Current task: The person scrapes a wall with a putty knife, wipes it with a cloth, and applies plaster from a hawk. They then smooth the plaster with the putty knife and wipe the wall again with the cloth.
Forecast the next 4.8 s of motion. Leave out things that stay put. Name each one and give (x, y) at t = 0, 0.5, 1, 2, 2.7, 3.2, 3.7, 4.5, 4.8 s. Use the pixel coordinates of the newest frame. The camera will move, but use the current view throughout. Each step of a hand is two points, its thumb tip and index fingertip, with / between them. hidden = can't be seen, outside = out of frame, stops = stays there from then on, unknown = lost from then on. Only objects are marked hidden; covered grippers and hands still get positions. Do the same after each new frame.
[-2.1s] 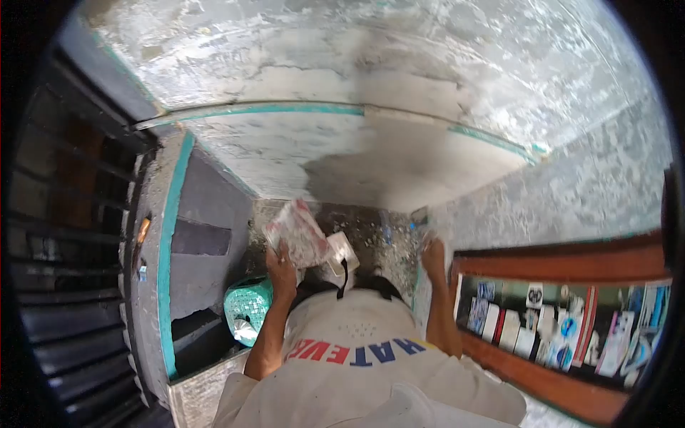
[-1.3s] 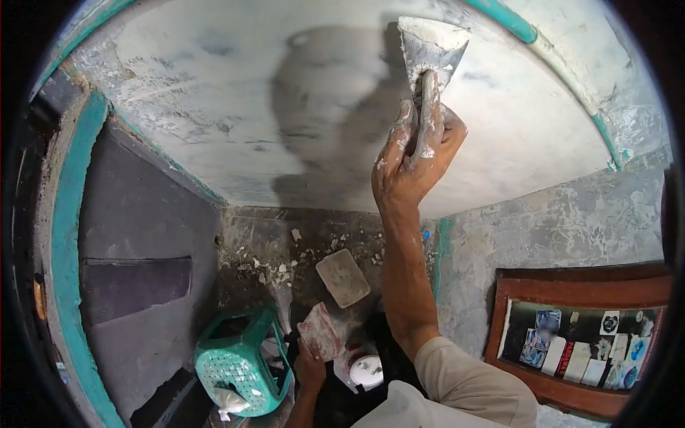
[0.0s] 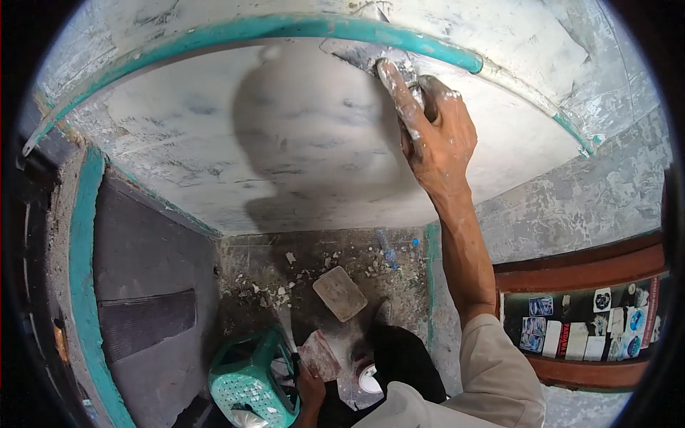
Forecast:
metal putty knife: (387, 64) (455, 84) (528, 136) (500, 101) (495, 137) (507, 115) (515, 109) (510, 113) (299, 115)
red plaster-covered flat spreader sheet: (318, 356) (329, 349) (347, 344) (329, 365) (326, 365) (326, 362) (328, 358) (309, 383) (289, 384)
left hand: (313, 365)/(301, 361) (325, 358)/(313, 354) (343, 353)/(328, 350) (324, 371)/(312, 366) (319, 371)/(310, 365) (320, 367)/(313, 361) (321, 361)/(312, 358) (302, 388)/(290, 376) (281, 388)/(271, 374)
right hand: (414, 115)/(389, 79) (471, 130)/(465, 98) (529, 167)/(533, 149) (474, 125)/(506, 107) (481, 169)/(496, 153) (485, 134)/(508, 122) (494, 126)/(516, 113) (505, 115)/(507, 111) (303, 168)/(307, 160)

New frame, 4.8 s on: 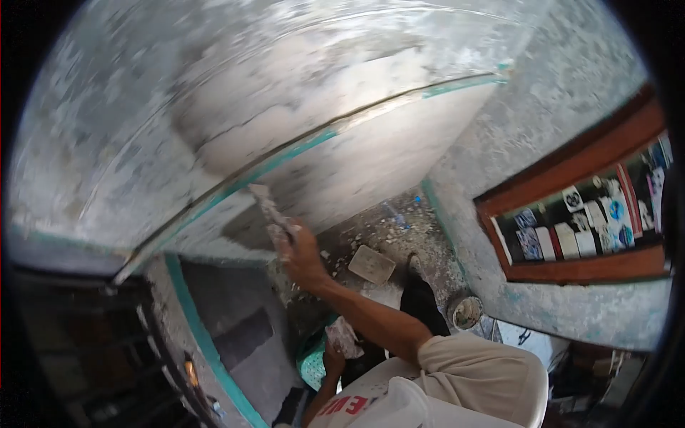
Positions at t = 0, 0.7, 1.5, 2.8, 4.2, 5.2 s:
metal putty knife: (271, 211) (221, 284) (364, 232) (326, 184) (373, 268) hidden
red plaster-covered flat spreader sheet: (344, 338) (324, 336) (340, 320) (374, 296) (363, 313) (369, 256)
left hand: (339, 342)/(331, 336) (317, 341)/(308, 339) (337, 329)/(333, 328) (377, 308)/(374, 307) (371, 322)/(366, 324) (375, 275)/(373, 271)
right hand: (281, 230)/(282, 224) (233, 299)/(228, 282) (385, 247)/(371, 235) (355, 194)/(339, 195) (385, 273)/(382, 267) (381, 266)/(377, 260)

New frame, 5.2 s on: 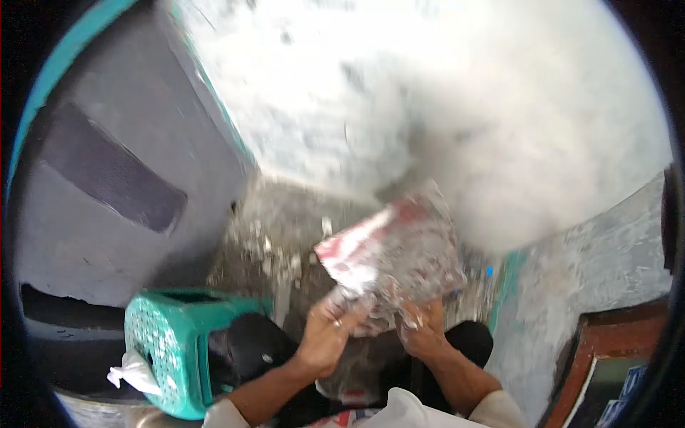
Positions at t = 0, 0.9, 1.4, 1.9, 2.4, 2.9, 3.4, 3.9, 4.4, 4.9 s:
red plaster-covered flat spreader sheet: (394, 255) hidden outside hidden hidden hidden hidden outside outside hidden
left hand: (368, 301)/(373, 291) (365, 353)/(366, 331) (368, 347)/(375, 329) (372, 343)/(377, 326) (377, 345)/(381, 327) (371, 346)/(375, 330) (381, 358)/(384, 338) (365, 347)/(373, 336) (364, 344)/(371, 333) (367, 341)/(378, 324)

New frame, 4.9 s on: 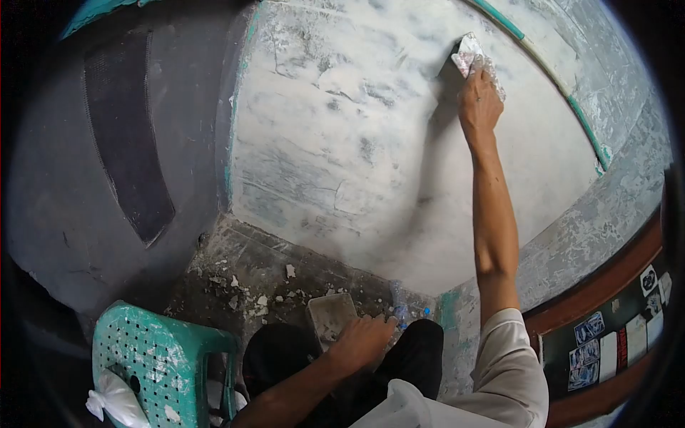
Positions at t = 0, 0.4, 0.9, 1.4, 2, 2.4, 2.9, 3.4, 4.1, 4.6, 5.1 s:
red plaster-covered flat spreader sheet: (475, 62) (387, 131) (389, 170) (550, 40) (533, 2) outside outside outside outside (539, 34) (580, 57)
left hand: (381, 335)/(387, 321) (381, 336)/(381, 327) (375, 335)/(378, 325) (412, 145)/(411, 151) outside outside outside outside outside outside outside
right hand: (467, 79)/(473, 62) (392, 148)/(390, 130) (395, 177)/(394, 171) outside/(559, 1) (550, 13)/(546, 5) outside outside outside outside (552, 42)/(546, 29) (591, 57)/(585, 51)

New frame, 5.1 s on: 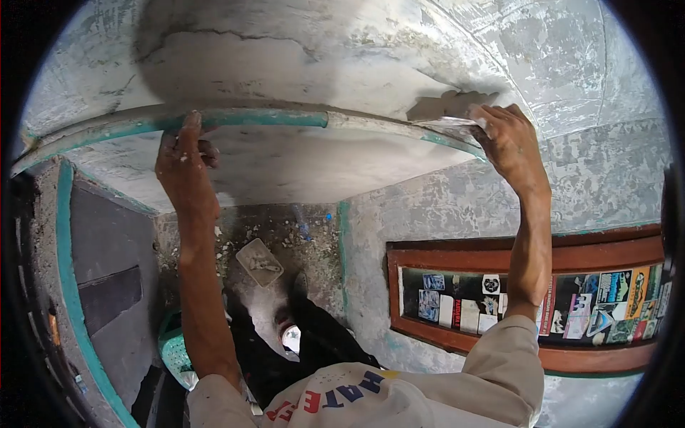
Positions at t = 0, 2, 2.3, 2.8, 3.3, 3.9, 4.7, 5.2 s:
red plaster-covered flat spreader sheet: (452, 122) (60, 113) (488, 152) (398, 89) (146, 209) (374, 142) (113, 189) (172, 153)
left hand: (192, 117)/(200, 123) (221, 335)/(210, 323) (219, 328)/(208, 314) (209, 333)/(198, 317) (187, 326)/(174, 309) (100, 146)/(103, 109) (51, 180)/(50, 145) (205, 338)/(193, 324)
right hand: (480, 124)/(473, 111) (92, 195)/(99, 130) (463, 157)/(463, 151) (355, 99)/(373, 96) (149, 253)/(152, 217) (345, 153)/(375, 141) (105, 215)/(100, 189) (163, 188)/(162, 169)

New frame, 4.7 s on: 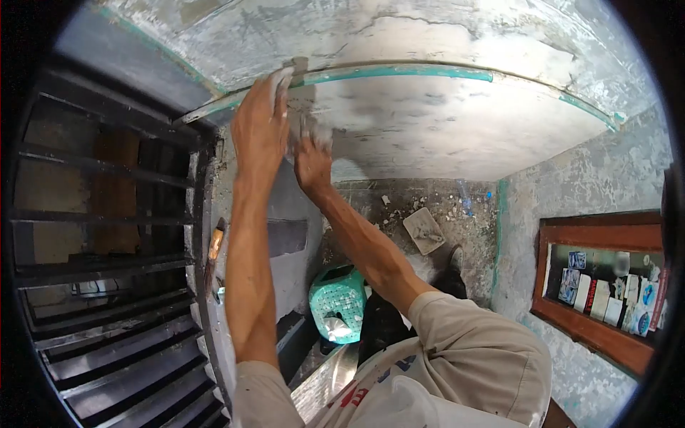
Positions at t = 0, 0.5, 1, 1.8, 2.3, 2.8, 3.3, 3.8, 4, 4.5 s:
red plaster-covered flat spreader sheet: (314, 134) (364, 113) (342, 117) (339, 161) (447, 196) (403, 150) (405, 159) (420, 201) (428, 218) (434, 206)
left hand: (287, 97)/(285, 74) (373, 273)/(365, 259) (423, 320)/(417, 322) (430, 257)/(427, 251) (433, 255)/(432, 243) (437, 253)/(437, 242) (435, 256)/(435, 246) (408, 237)/(394, 232) (420, 233)/(417, 227) (392, 233)/(395, 230)
right hand: (304, 153)/(300, 133) (355, 140)/(355, 125) (356, 147)/(340, 135) (343, 154)/(337, 151) (454, 196)/(448, 191) (403, 157)/(397, 153) (404, 169)/(397, 164) (430, 198)/(425, 194) (441, 211)/(435, 204) (443, 210)/(439, 200)

